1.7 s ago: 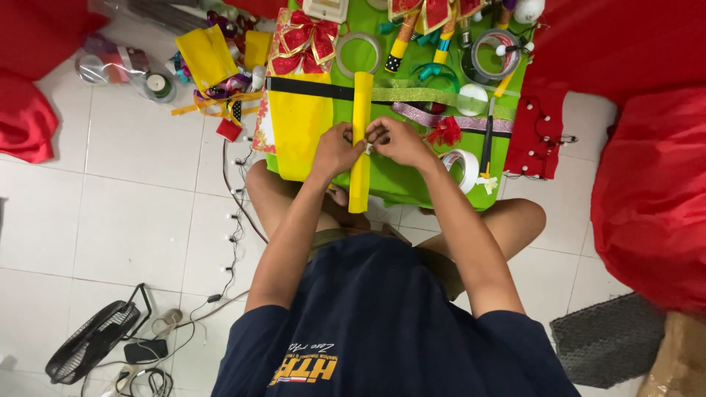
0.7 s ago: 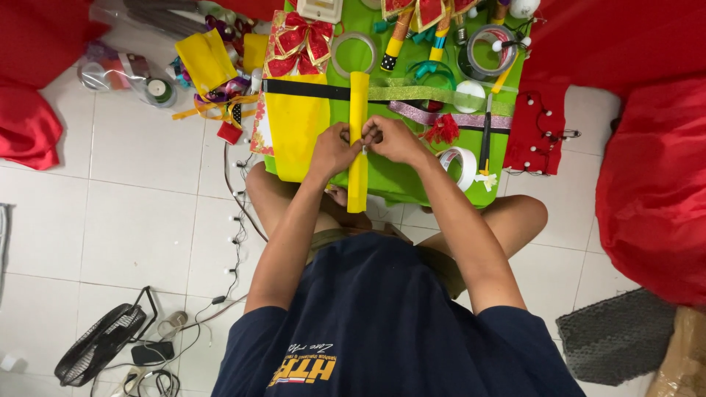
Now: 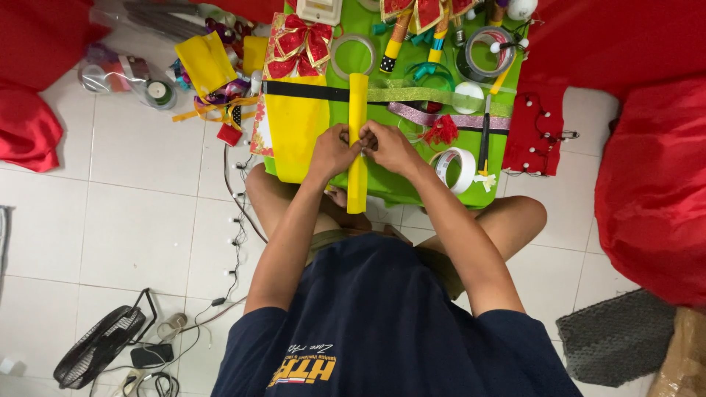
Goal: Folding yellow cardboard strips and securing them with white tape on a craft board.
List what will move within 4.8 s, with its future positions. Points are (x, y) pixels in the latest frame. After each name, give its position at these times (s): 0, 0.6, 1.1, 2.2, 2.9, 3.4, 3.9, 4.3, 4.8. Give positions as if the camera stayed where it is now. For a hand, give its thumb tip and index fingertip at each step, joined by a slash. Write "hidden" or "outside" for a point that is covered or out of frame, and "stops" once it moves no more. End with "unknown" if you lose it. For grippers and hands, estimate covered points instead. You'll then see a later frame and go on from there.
right hand: (364, 152)/(362, 138) (364, 152)/(362, 139) (365, 153)/(362, 139) (367, 176)/(362, 157) (367, 173)/(361, 152) (365, 174)/(361, 152) (363, 174)/(362, 150) (366, 169)/(362, 148) (361, 172)/(361, 148)

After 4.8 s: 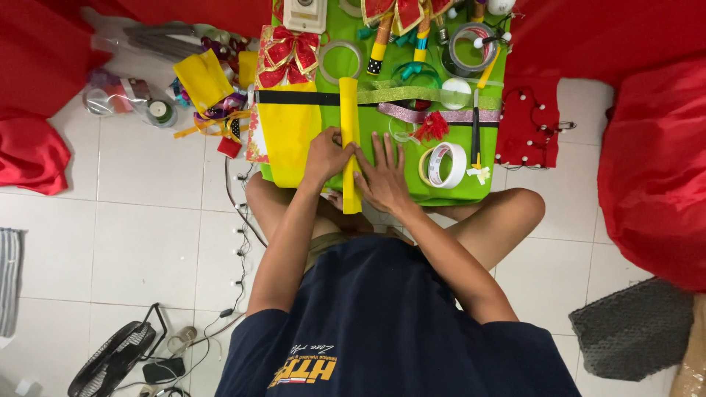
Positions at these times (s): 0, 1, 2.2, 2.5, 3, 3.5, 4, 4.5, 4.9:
folded yellow cardboard strip: (351, 146) (350, 144) (350, 145) (350, 146) (349, 144) (350, 161) (356, 192) (358, 196) (365, 195)
small piece of white tape: hidden (357, 149) (357, 148) (357, 149) (356, 151) (368, 170) (381, 206) hidden hidden
left hand: (354, 144)/(343, 135) (353, 143)/(343, 134) (353, 144)/(343, 135) (352, 143)/(343, 135) (350, 145)/(342, 135) (350, 171)/(345, 151) (362, 215)/(354, 188) (373, 230)/(366, 202) (377, 229)/(371, 202)
right hand: (354, 172)/(353, 149) (363, 173)/(355, 153) (355, 172)/(353, 152) (356, 172)/(353, 149) (374, 160)/(365, 144) (375, 179)/(378, 162) (389, 205)/(388, 200) (384, 219)/(394, 196) (385, 212)/(403, 192)

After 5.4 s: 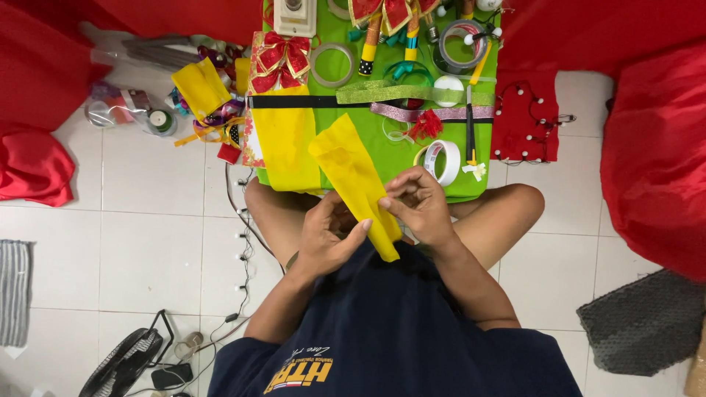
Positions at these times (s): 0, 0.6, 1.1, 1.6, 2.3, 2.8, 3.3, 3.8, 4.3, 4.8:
folded yellow cardboard strip: (357, 189) (350, 187) (347, 183) (349, 192) (350, 192) (350, 191) (351, 191) (353, 189) (335, 181) (342, 177)
small piece of white tape: hidden (379, 198) (376, 195) (381, 208) hidden hidden hidden hidden (417, 179) (478, 167)
left hand: (370, 223)/(366, 196) (362, 217)/(352, 187) (356, 209)/(348, 182) (366, 224)/(359, 198) (369, 224)/(361, 199) (369, 225)/(362, 201) (371, 225)/(363, 200) (368, 223)/(360, 200) (359, 217)/(347, 190) (357, 207)/(344, 178)
right hand: (384, 201)/(395, 184) (378, 203)/(379, 205) (383, 195)/(386, 184) (385, 211)/(377, 202) (380, 214)/(382, 195) (381, 215)/(385, 195) (381, 217)/(383, 199) (386, 206)/(386, 206) (432, 175)/(427, 179) (478, 166)/(482, 169)

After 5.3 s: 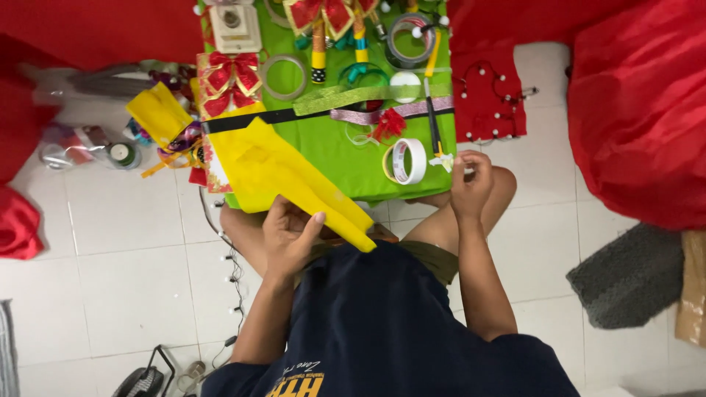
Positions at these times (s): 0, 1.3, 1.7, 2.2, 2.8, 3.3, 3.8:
folded yellow cardboard strip: (306, 185) (253, 196) (236, 209) (252, 211) (282, 208) (295, 207) (300, 207)
left hand: (319, 213)/(306, 190) (270, 208)/(248, 193) (255, 217)/(228, 199) (276, 219)/(263, 199) (294, 212)/(284, 203) (310, 214)/(299, 202) (318, 216)/(303, 203)
right hand: (459, 157)/(462, 160) (301, 222)/(297, 209) (287, 217)/(287, 204) (300, 231)/(304, 216) (335, 239)/(342, 221) (342, 233)/(353, 223) (359, 221)/(366, 217)

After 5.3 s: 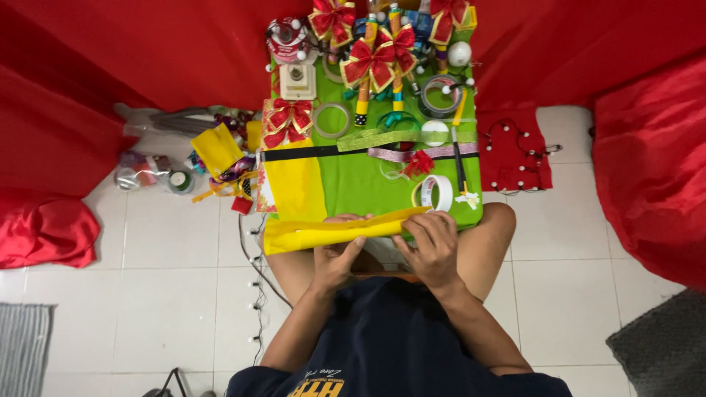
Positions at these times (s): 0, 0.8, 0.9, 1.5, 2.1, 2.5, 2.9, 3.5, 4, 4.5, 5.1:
folded yellow cardboard strip: (346, 230) (349, 241) (351, 242) (350, 242) (345, 222) (345, 219) (347, 217) (337, 218) (336, 221) stops
left hand: (368, 237)/(355, 227) (360, 248)/(361, 231) (359, 251)/(364, 231) (346, 259)/(364, 232) (359, 229)/(351, 222) (355, 224)/(346, 218) (356, 224)/(347, 217) (357, 226)/(347, 224) (356, 231)/(345, 223) stops
right hand: (390, 231)/(403, 222) (337, 259)/(345, 245) (337, 256)/(343, 244) (335, 268)/(338, 251) (397, 255)/(388, 212) (401, 249)/(389, 211) (406, 247)/(390, 212) (380, 242)/(375, 203) (382, 243)/(376, 206) (379, 246)/(373, 210) (374, 247)/(370, 211)

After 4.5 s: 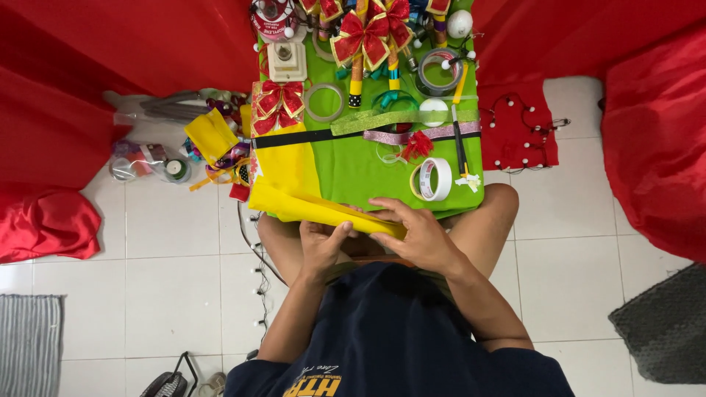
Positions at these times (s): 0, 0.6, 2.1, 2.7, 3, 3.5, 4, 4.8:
folded yellow cardboard strip: (327, 212) (325, 212) (318, 226) (316, 236) (322, 214) (337, 205) (335, 206) (377, 220)
left hand: (350, 224)/(340, 213) (350, 222)/(339, 212) (349, 238)/(340, 222) (348, 256)/(336, 236) (343, 236)/(341, 202) (333, 214)/(331, 189) (315, 205)/(305, 186) (325, 210)/(313, 192)
right hand: (374, 235)/(367, 198) (369, 236)/(363, 199) (365, 252)/(357, 215) (362, 263)/(353, 221) (366, 242)/(363, 210) (374, 231)/(375, 210) (376, 223)/(371, 211) (350, 223)/(344, 212)

